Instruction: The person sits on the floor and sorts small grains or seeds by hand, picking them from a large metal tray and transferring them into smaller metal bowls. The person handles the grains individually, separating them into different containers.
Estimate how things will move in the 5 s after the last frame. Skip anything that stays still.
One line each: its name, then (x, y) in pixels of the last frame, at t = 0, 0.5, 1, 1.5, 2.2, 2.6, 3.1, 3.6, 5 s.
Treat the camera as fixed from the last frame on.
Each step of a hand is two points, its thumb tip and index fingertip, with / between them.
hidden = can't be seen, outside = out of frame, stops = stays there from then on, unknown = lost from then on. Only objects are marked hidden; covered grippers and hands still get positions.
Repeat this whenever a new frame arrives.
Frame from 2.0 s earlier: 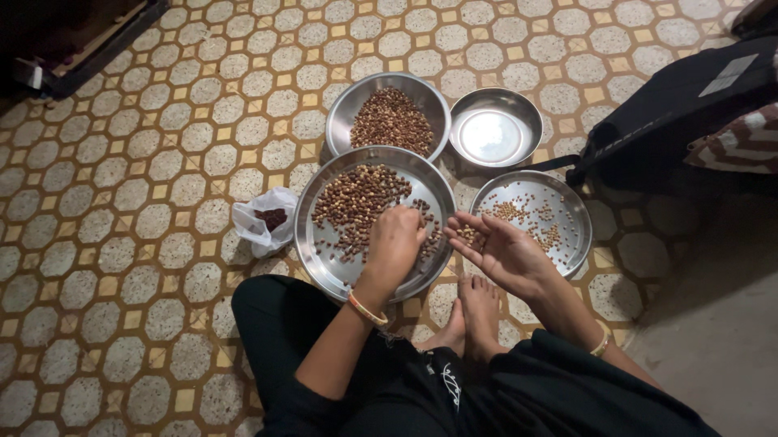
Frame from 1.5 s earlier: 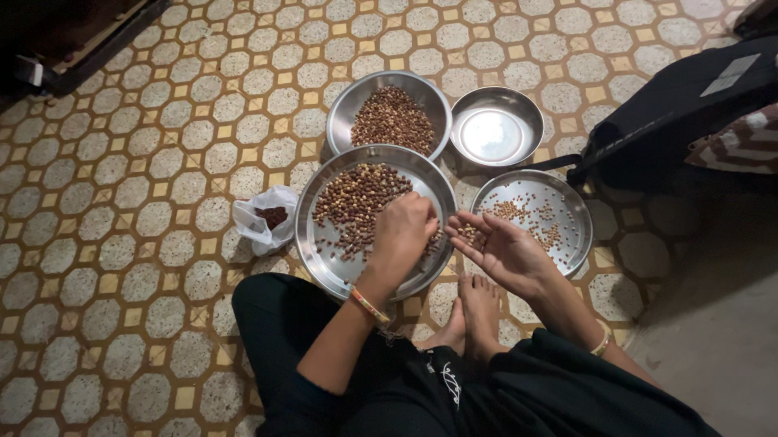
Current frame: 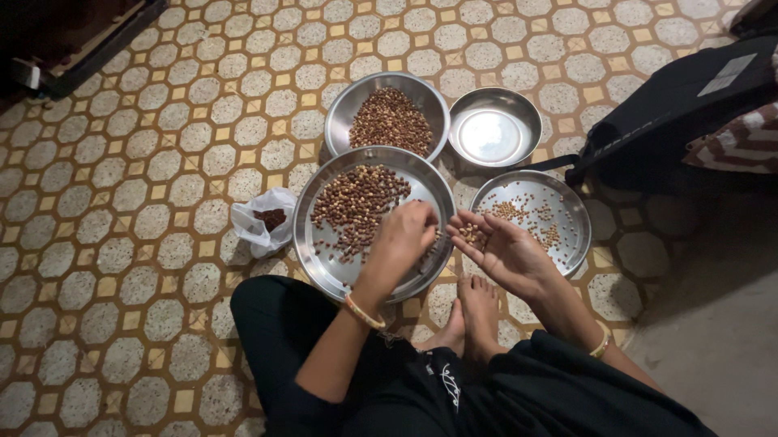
left hand: (431, 227)/(427, 222) (426, 237)/(419, 231) (417, 238)/(410, 232) (429, 241)/(416, 238) (427, 253)/(415, 250) (425, 245)/(417, 242) (439, 233)/(432, 228) (440, 228)/(428, 223) (438, 206)/(435, 204)

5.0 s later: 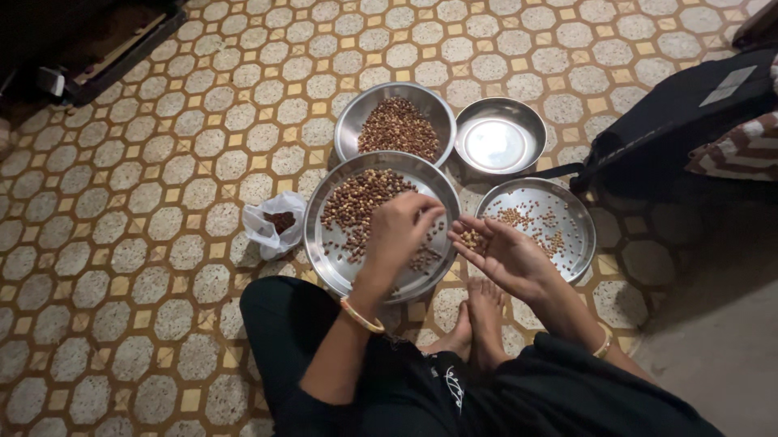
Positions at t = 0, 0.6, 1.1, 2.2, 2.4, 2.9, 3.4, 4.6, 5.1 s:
left hand: (442, 211)/(440, 209) (445, 242)/(440, 206) (360, 220)/(364, 210) (377, 238)/(373, 235) (379, 241)/(374, 239) (391, 239)/(384, 235) (426, 231)/(420, 226) (391, 215)/(383, 219) (383, 213)/(380, 210)

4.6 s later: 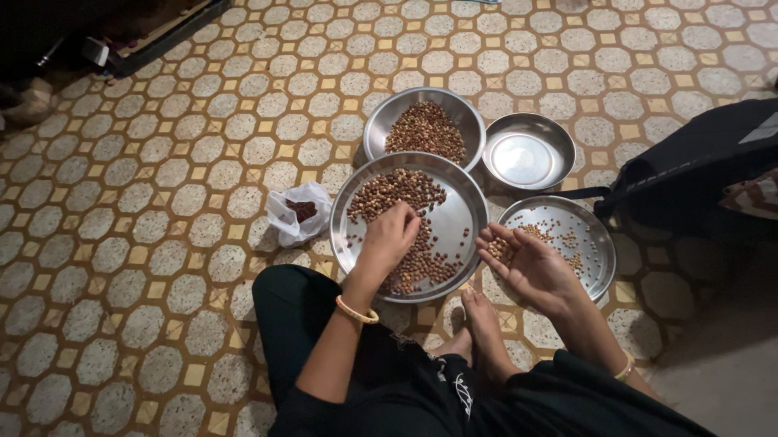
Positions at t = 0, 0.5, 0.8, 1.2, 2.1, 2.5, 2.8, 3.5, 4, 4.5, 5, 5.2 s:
left hand: (417, 217)/(409, 221) (409, 215)/(407, 212) (408, 219)/(404, 216) (404, 221)/(402, 213) (426, 221)/(419, 220) (454, 222)/(452, 221) (419, 208)/(416, 205) (414, 206)/(410, 201) (418, 226)/(414, 218) (425, 219)/(422, 215) (437, 228)/(435, 222) (420, 236)/(415, 228)

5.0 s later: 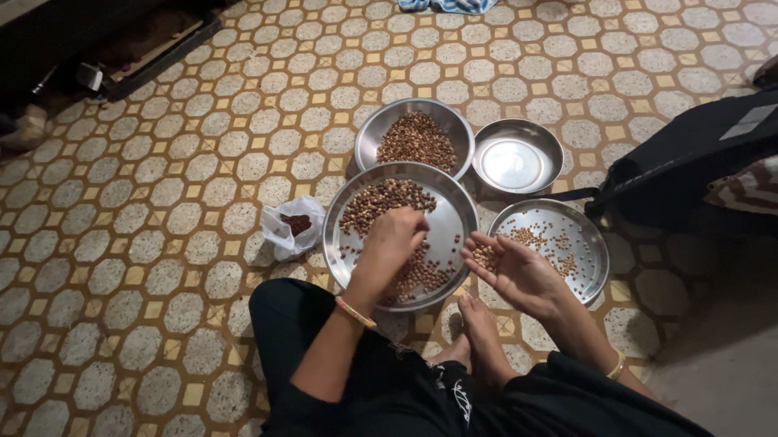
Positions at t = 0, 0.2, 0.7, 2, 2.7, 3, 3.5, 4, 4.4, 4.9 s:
left hand: (426, 235)/(425, 229) (411, 243)/(406, 235) (408, 242)/(410, 235) (420, 241)/(415, 237) (417, 223)/(418, 217) (412, 220)/(417, 216) (425, 240)/(421, 235) (426, 245)/(424, 244) (410, 228)/(408, 224) (425, 243)/(420, 238)

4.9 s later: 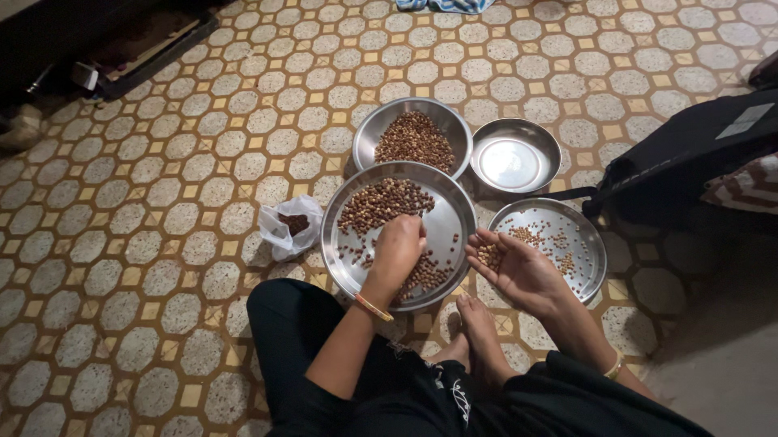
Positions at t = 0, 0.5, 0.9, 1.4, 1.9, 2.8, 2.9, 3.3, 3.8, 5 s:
handful of pale seeds: (489, 255) (489, 255) (488, 255) (492, 253) (492, 249) (511, 236) (511, 236) hidden hidden hidden
left hand: (426, 241)/(420, 235) (489, 246)/(488, 237) (384, 249)/(358, 229) (428, 265)/(408, 235) (458, 248)/(452, 228) (409, 262)/(406, 249) (397, 259)/(394, 244) (352, 243)/(350, 235) (336, 244)/(321, 211) (330, 236)/(318, 198)
right hand: (501, 232)/(478, 235) (500, 233)/(479, 235) (501, 233)/(476, 236) (505, 233)/(481, 235) (516, 224)/(480, 229) (559, 221)/(546, 236) (559, 209)/(543, 218) (490, 194)/(475, 190) (428, 195)/(424, 185) (437, 205)/(423, 189)

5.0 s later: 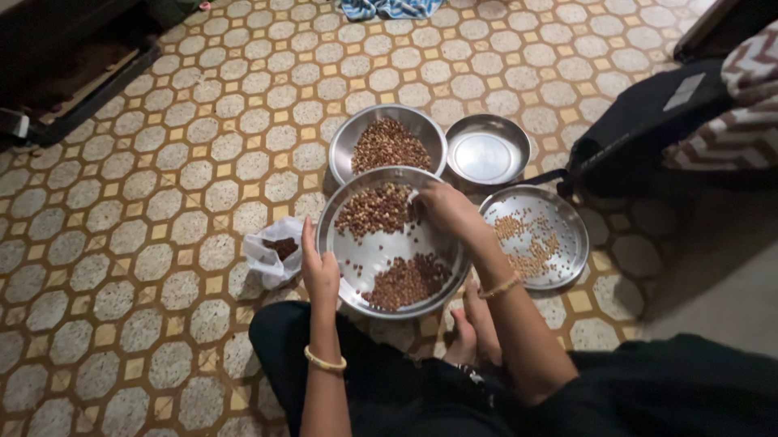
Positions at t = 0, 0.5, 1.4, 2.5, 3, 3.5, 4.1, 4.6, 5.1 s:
left hand: (325, 254)/(307, 218) (408, 230)/(404, 224) (415, 233)/(410, 230) (408, 235)/(401, 229) (422, 227)/(416, 224) (416, 226)/(409, 217) (419, 227)/(412, 219) (415, 223)/(410, 219) (448, 206)/(439, 195)
right hand: (426, 207)/(410, 194) (459, 176)/(446, 172) (465, 172)/(456, 166) (456, 173)/(451, 165) (453, 174)/(448, 165) (430, 208)/(429, 202) (425, 213)/(425, 207) (475, 177)/(470, 166) (472, 192)/(454, 185)

